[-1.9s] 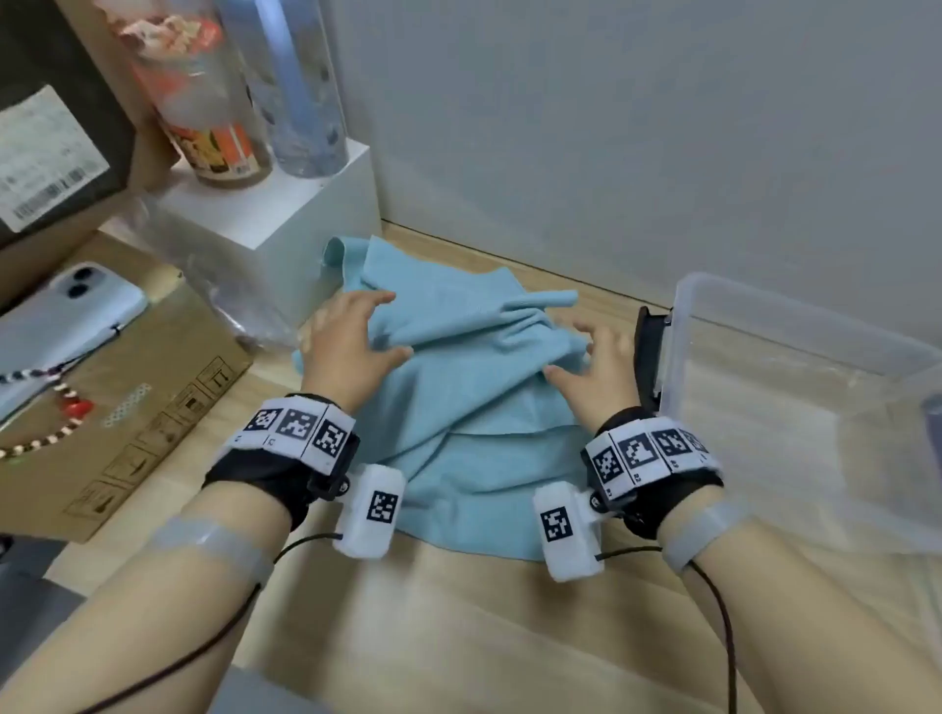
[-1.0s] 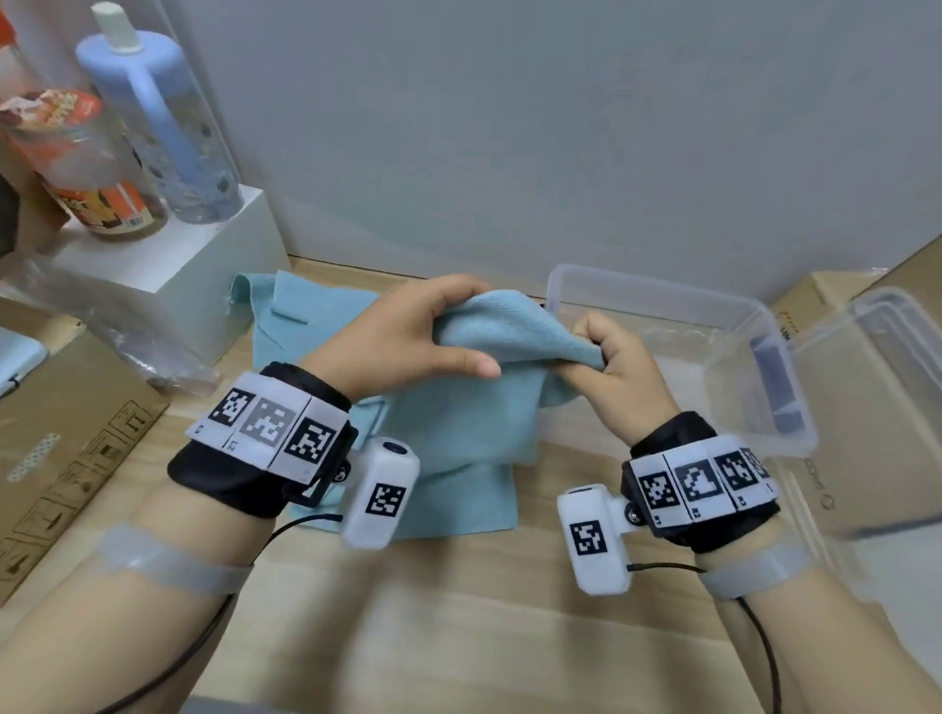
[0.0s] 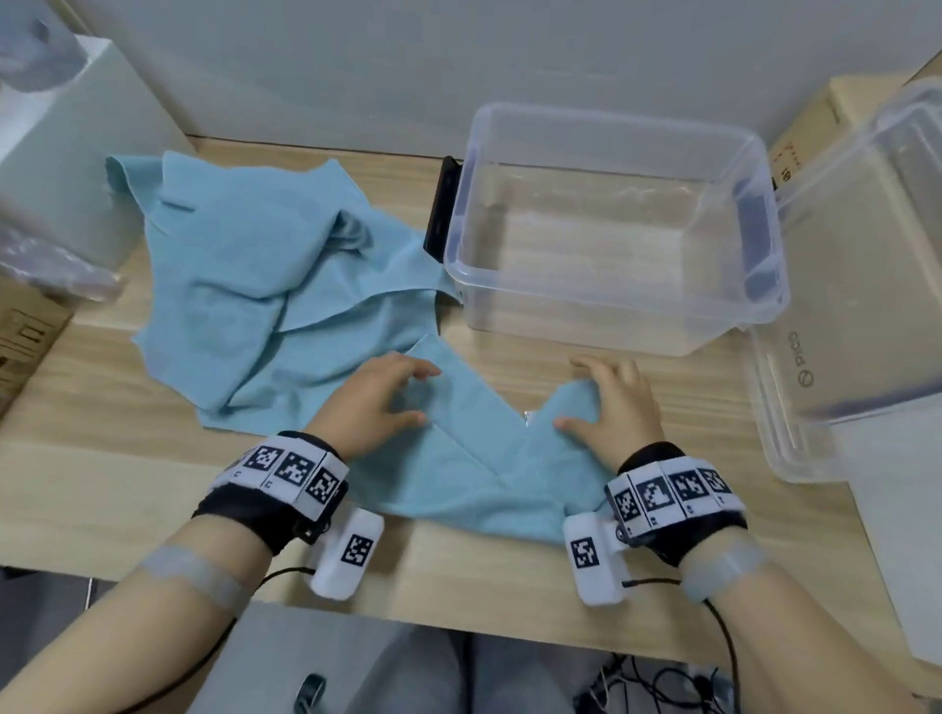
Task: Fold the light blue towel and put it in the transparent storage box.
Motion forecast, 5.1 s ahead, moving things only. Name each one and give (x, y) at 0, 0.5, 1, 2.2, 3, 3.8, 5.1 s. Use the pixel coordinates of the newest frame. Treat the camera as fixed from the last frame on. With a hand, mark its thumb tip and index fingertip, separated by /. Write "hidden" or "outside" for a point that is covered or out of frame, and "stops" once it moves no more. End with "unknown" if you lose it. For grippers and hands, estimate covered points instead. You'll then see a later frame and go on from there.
light blue towel: (478, 456) (515, 463) (531, 463) (529, 461) (529, 463) (520, 446) (509, 438)
left hand: (430, 420)/(439, 381) (412, 450)/(402, 437) (437, 445)/(424, 434) (422, 376)/(412, 376) (408, 396)/(402, 382) (391, 366)/(377, 366) (383, 404)/(369, 415)
right hand: (559, 420)/(568, 364) (666, 428)/(670, 410) (647, 471)/(652, 428) (672, 404)/(669, 407) (654, 413)/(661, 405) (663, 459)/(688, 490) (660, 373)/(668, 378)

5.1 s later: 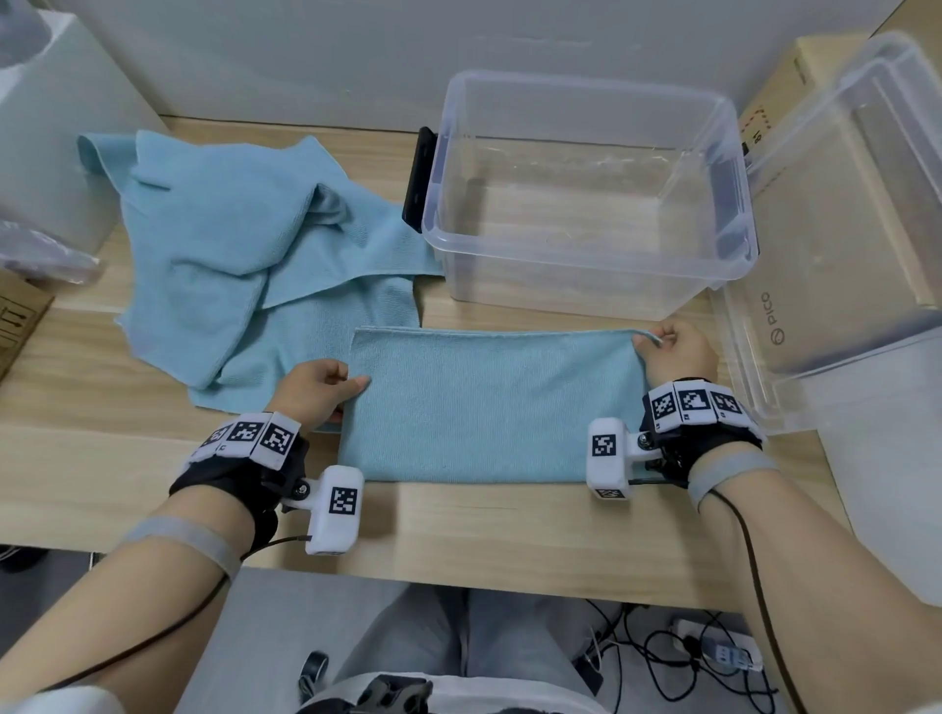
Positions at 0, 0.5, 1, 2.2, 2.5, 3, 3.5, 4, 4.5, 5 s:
light blue towel: (493, 405) (498, 405) (551, 402) (549, 400) (576, 393) (573, 398) (580, 391) (582, 402) (553, 306) (526, 140)
left hand: (369, 376)/(356, 387) (386, 376)/(381, 361) (448, 392)/(457, 373) (465, 395)/(455, 393) (509, 387)/(524, 372) (519, 401)/(506, 379) (547, 395)/(546, 398) (555, 394)/(552, 392) (551, 313)/(570, 287) (442, 179)/(411, 151)
right hand: (639, 337)/(646, 340) (479, 380)/(481, 375) (490, 421)/(488, 387) (474, 404)/(492, 367) (525, 397)/(524, 381) (532, 434)/(567, 358) (541, 386)/(548, 381) (586, 411)/(607, 386) (549, 329)/(541, 295) (543, 145)/(534, 135)

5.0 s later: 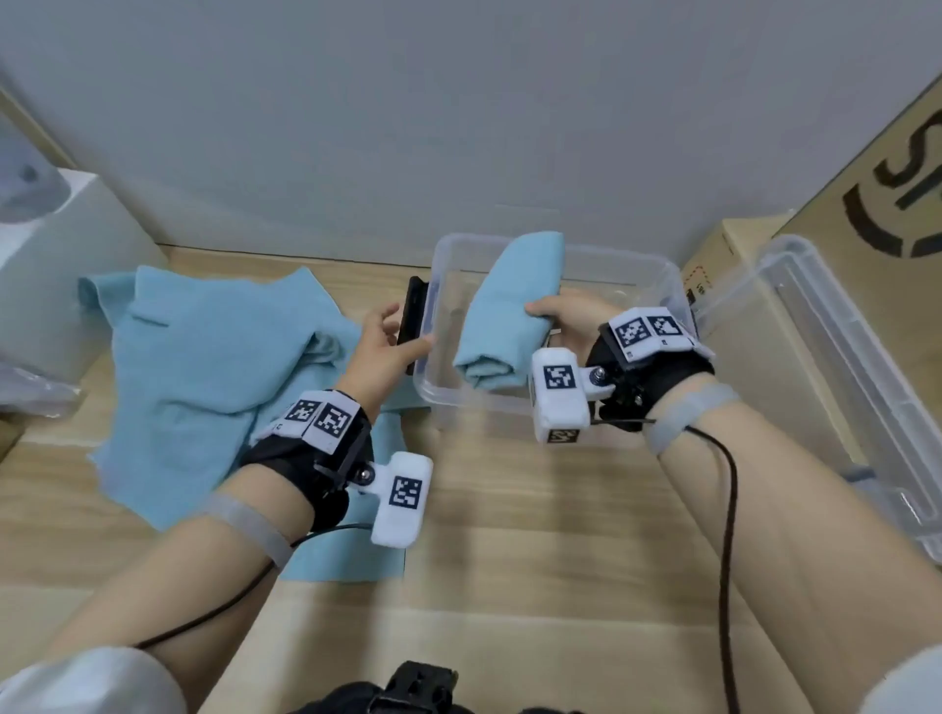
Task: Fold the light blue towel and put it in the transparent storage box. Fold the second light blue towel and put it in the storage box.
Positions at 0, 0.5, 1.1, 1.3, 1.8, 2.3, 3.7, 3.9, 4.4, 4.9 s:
light blue towel: (509, 309) (483, 324) (496, 341) stops
light blue towel: (235, 361) (235, 361) (235, 361) (235, 361) (248, 354) (349, 346) (488, 413) (516, 446) (534, 460) (582, 317)
left hand: (433, 336)/(403, 305) (463, 321)/(433, 305) (349, 409)/(355, 402) (321, 474)/(332, 456) (314, 476)/(320, 422) (314, 397)/(311, 379) (199, 336)/(232, 363) (181, 327)/(219, 366) (352, 337)/(370, 347) (301, 160)/(320, 182)
right hand: (524, 312)/(515, 302) (496, 351)/(507, 355) (409, 295)/(390, 285) (340, 393)/(333, 377) (328, 392)/(326, 390) (389, 312)/(379, 319) (771, 391)/(814, 407) (882, 381)/(926, 401) (743, 399)/(734, 384) outside

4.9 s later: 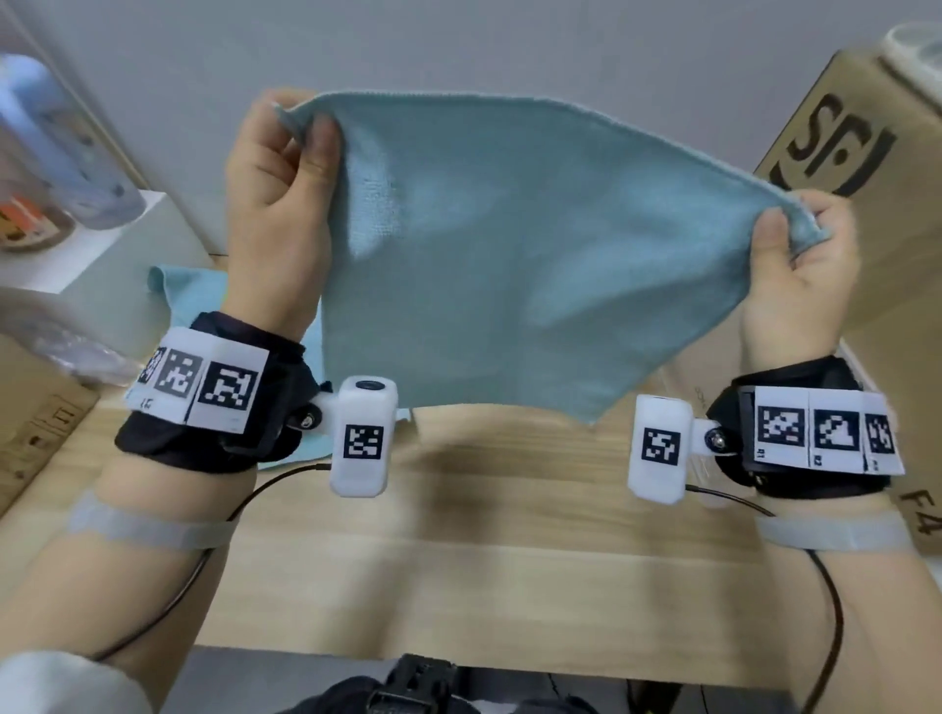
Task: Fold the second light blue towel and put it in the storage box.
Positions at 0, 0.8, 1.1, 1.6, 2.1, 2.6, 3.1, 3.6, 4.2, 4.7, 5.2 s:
light blue towel: (530, 250) (521, 418) (505, 467) (507, 470) (512, 477) (515, 477) (497, 467) (508, 469) (506, 474) (515, 467) (546, 470)
left hand: (327, 115)/(338, 123) (375, 290)/(371, 307) (368, 423)/(387, 407) (361, 496)/(390, 493) (382, 507)/(386, 486) (379, 526)/(390, 491) (447, 425)/(454, 405) (459, 474)/(446, 411) (365, 466)/(358, 460) (416, 467)/(409, 456) (462, 468)/(460, 433)
right hand: (771, 209)/(780, 212) (685, 327)/(693, 304) (641, 451)/(642, 438) (625, 493)/(626, 504) (628, 530)/(642, 498) (637, 540)/(637, 494) (579, 440)/(572, 416) (544, 480)/(585, 418) (488, 447)/(490, 427) (445, 441)/(450, 451) (478, 457)/(469, 455)

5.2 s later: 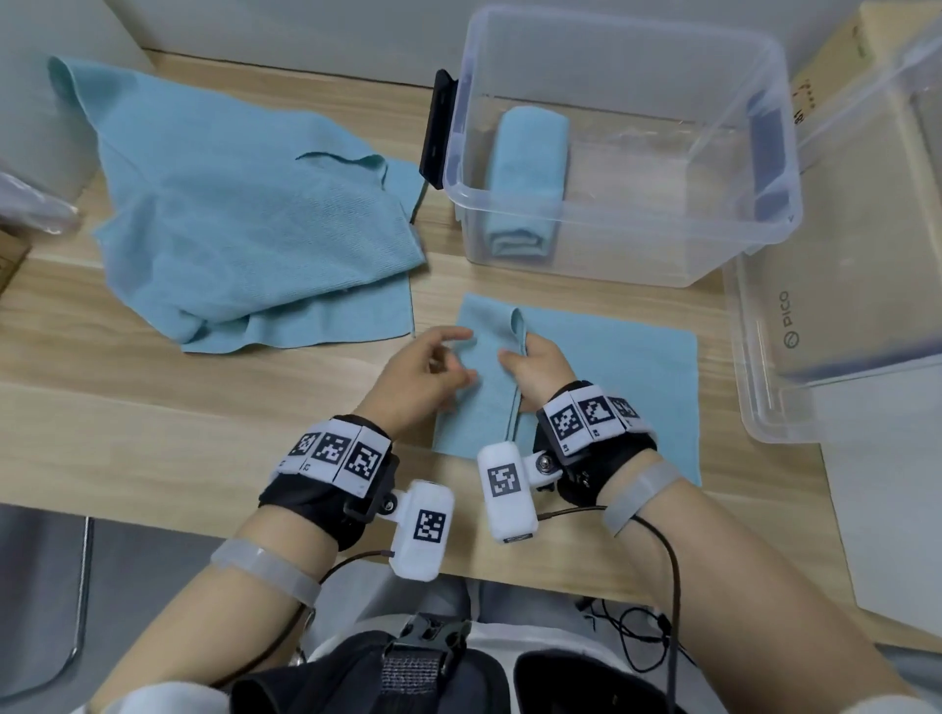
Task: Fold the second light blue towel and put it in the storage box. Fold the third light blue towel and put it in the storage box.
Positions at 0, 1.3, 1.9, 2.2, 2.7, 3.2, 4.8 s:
light blue towel: (574, 386) (588, 386) (620, 388) (621, 388) (619, 393) (607, 382) (503, 97)
left hand: (471, 372)/(471, 329) (494, 334)/(491, 363) (531, 347)/(539, 353) (553, 338)/(551, 368) (564, 346)/(559, 334) (617, 373)/(602, 351) (479, 116)/(462, 87)
right hand: (491, 358)/(480, 353) (487, 364)/(507, 342) (574, 380)/(611, 353) (560, 366)/(581, 359) (625, 390)/(637, 369) (597, 390)/(610, 344) (516, 135)/(518, 141)

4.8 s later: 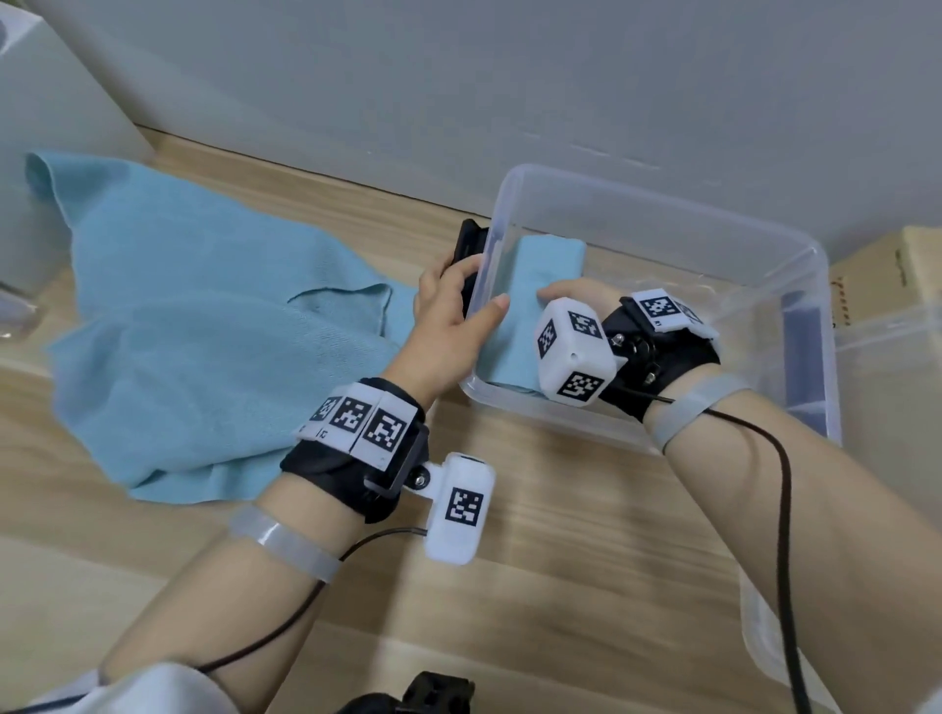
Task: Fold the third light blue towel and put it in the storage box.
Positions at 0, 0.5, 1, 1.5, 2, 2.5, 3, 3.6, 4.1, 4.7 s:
light blue towel: (530, 306) (599, 455) stops
light blue towel: (221, 339) (253, 337) (260, 397) (278, 593) (473, 594) outside (570, 619) (535, 594) (537, 601) (535, 605)
left hand: (499, 292)/(484, 250) (271, 335)/(213, 277) (282, 391)/(280, 360) (257, 490)/(321, 466) (212, 433)/(208, 368) unknown
right hand: (536, 303)/(537, 307) (478, 281)/(485, 225) (363, 392)/(345, 329) (372, 555)/(410, 575) outside unknown

